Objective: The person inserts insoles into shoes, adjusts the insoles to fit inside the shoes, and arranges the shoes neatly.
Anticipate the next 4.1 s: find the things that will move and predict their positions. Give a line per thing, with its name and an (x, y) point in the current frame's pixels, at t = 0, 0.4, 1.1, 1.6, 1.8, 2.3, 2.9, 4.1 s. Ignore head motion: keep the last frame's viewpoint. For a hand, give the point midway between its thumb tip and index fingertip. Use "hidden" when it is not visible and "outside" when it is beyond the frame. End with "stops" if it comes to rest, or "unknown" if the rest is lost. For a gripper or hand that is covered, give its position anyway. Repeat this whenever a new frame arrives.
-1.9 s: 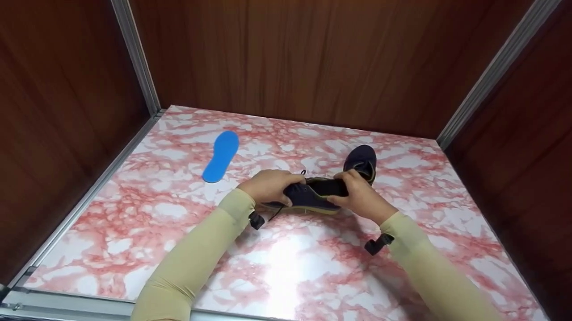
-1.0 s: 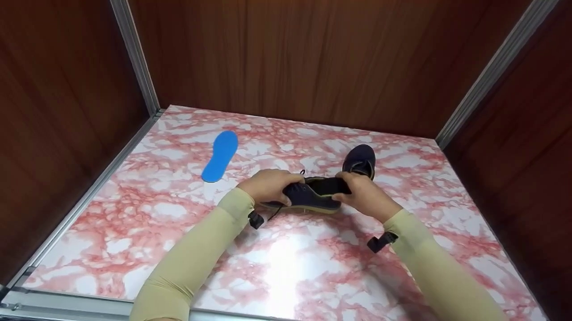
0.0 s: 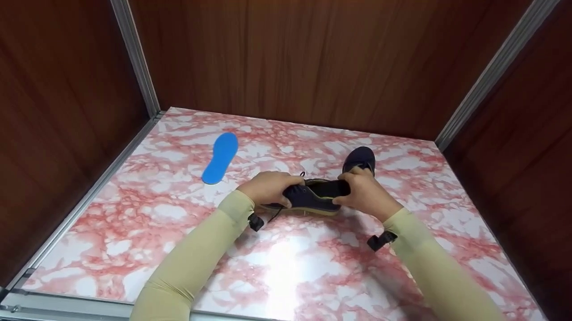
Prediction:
right hand: (340, 187) (341, 190) (340, 187) (338, 187) (338, 187) (334, 192) (332, 189) (325, 184)

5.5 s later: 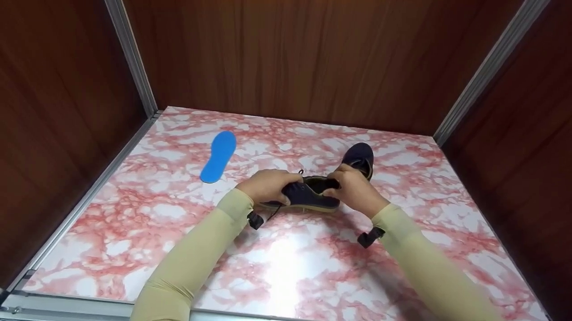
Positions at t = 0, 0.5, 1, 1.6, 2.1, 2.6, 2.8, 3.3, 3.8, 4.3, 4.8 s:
right hand: (329, 183) (326, 185) (328, 189) (325, 185) (330, 188) (327, 191) (326, 194) (327, 197) (322, 199) stops

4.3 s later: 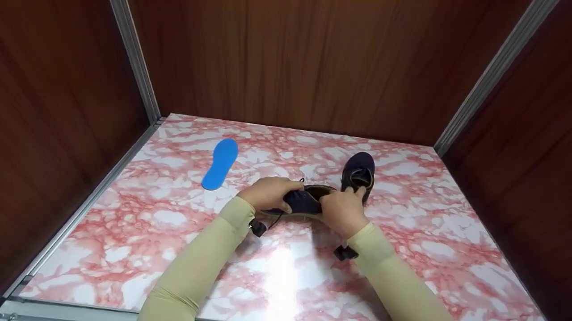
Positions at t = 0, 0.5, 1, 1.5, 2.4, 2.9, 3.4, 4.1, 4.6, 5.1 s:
left hand: (301, 201) (301, 202) (300, 202) (300, 202) (302, 201) (303, 199) (302, 193) (299, 195) (308, 190) (295, 186)
right hand: (326, 210) (324, 209) (321, 203) (325, 205) (328, 209) (326, 210) (294, 230) (310, 195) (312, 188) (311, 194)

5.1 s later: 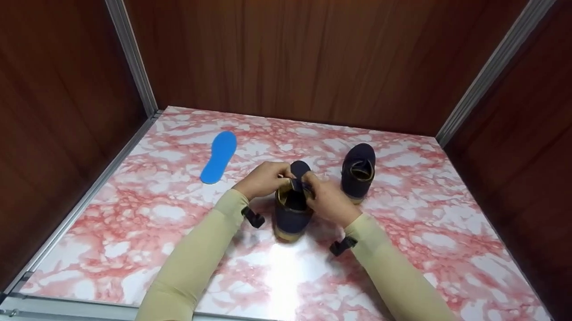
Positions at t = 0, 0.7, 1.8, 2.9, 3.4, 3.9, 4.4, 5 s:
navy lace-up shoe: (294, 202) (298, 205) (300, 205) (304, 198) (301, 199) (302, 200) (301, 199) (309, 191)
left hand: (294, 179) (302, 188) (306, 182) (306, 174) (300, 178) (301, 175) (299, 190) (308, 192)
right hand: (310, 187) (310, 185) (309, 182) (318, 179) (318, 184) (318, 186) (321, 186) (322, 199)

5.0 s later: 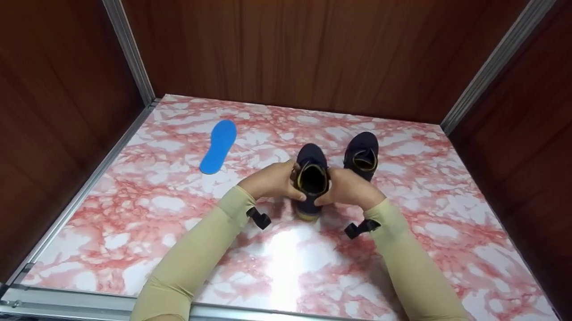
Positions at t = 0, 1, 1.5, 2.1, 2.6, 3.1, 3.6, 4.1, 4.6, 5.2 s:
navy lace-up shoe: (310, 181) (326, 163) stops
navy lace-up shoe: (361, 160) (361, 160) (361, 160) (359, 160) (367, 165) (366, 165) (366, 165) (367, 164) (369, 166) (371, 155)
left hand: (310, 182) (328, 163) (326, 159) (301, 164) (286, 160) (287, 161) (282, 171) (282, 179) stops
right hand: (324, 190) (339, 171) (341, 168) (360, 166) (384, 172) (381, 146) (381, 157) (380, 161) (385, 158) (386, 152)

